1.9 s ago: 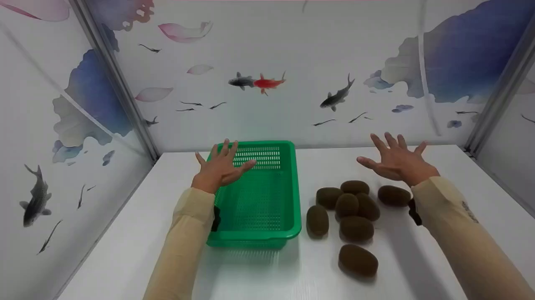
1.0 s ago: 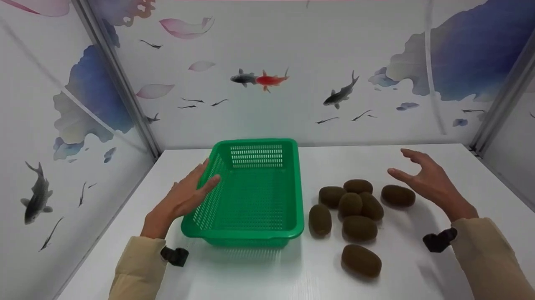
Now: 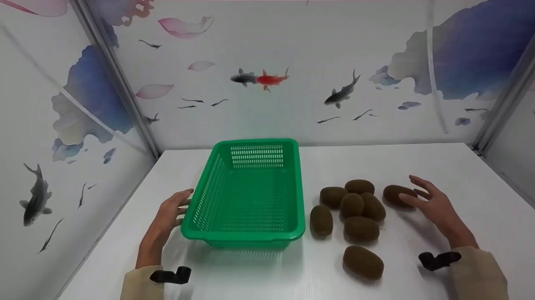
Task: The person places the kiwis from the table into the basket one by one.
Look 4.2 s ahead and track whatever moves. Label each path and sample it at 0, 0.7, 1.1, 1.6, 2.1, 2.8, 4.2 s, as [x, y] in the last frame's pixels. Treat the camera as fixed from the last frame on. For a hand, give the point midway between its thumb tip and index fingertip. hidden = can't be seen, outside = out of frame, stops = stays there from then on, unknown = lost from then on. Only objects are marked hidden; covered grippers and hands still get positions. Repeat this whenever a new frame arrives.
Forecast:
brown kiwi: [400, 196] [399, 196] [400, 196] [397, 192] [395, 187] [387, 172] [325, 141]
right hand: [407, 185] [403, 191] [401, 194] [398, 190] [397, 184] [390, 170] [328, 141]

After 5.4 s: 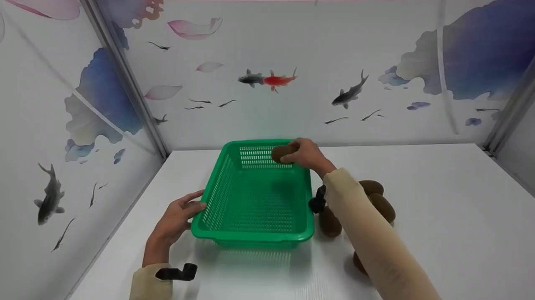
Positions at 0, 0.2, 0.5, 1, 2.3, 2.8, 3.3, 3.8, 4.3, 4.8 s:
brown kiwi: [285, 154] [282, 151] [277, 154] [272, 166] [282, 179] stops
right hand: [290, 153] [288, 150] [284, 152] [279, 165] [284, 157] [309, 163] [339, 168] [355, 167] [378, 166] [373, 178]

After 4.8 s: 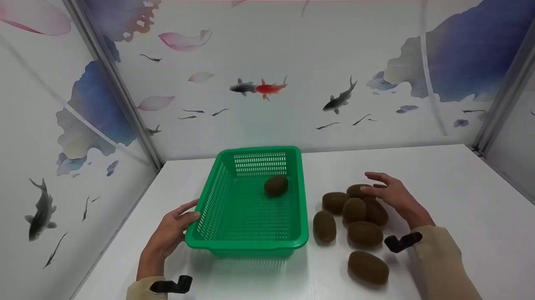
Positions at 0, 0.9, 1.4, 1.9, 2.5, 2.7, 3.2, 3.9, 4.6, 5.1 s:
brown kiwi: [360, 192] [361, 191] [365, 184] [362, 175] [352, 171] [346, 168] [323, 154] [291, 150] [267, 156] [256, 167]
right hand: [365, 181] [363, 187] [369, 180] [367, 171] [358, 167] [354, 164] [332, 150] [300, 146] [277, 152] [267, 163]

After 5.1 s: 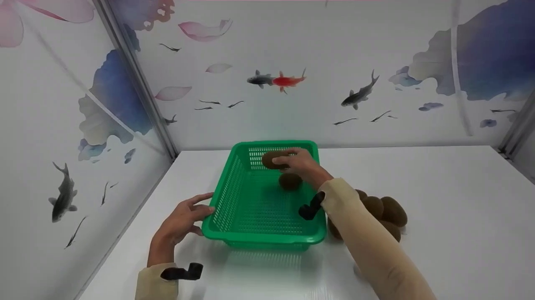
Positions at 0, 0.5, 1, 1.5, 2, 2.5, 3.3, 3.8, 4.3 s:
brown kiwi: [276, 160] [271, 166] [269, 171] [271, 173] [278, 199] stops
right hand: [283, 157] [276, 167] [276, 169] [277, 170] [273, 168] [277, 162] [312, 173] [349, 177] [377, 175]

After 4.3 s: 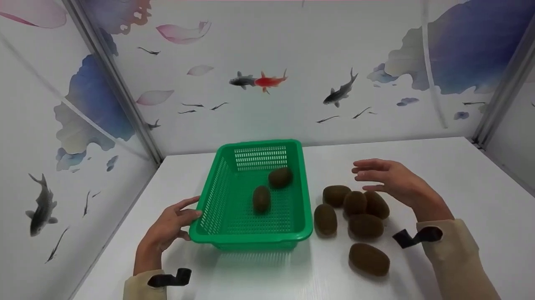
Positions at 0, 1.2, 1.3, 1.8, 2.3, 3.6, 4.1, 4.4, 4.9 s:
brown kiwi: [377, 205] [377, 205] [377, 205] [376, 205] [377, 195] [367, 164] [350, 152] [339, 148] [324, 148]
right hand: [359, 170] [376, 191] [375, 194] [373, 199] [376, 190] [372, 157] [353, 147] [342, 144] [327, 142]

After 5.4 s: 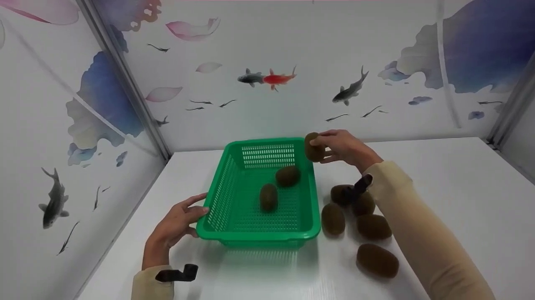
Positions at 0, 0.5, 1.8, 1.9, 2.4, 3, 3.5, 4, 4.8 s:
brown kiwi: [314, 147] [300, 148] [275, 164] [272, 164] [269, 168] [244, 184] stops
right hand: [318, 141] [302, 144] [277, 158] [276, 160] [272, 164] [268, 162] [278, 163] [297, 169] [329, 177]

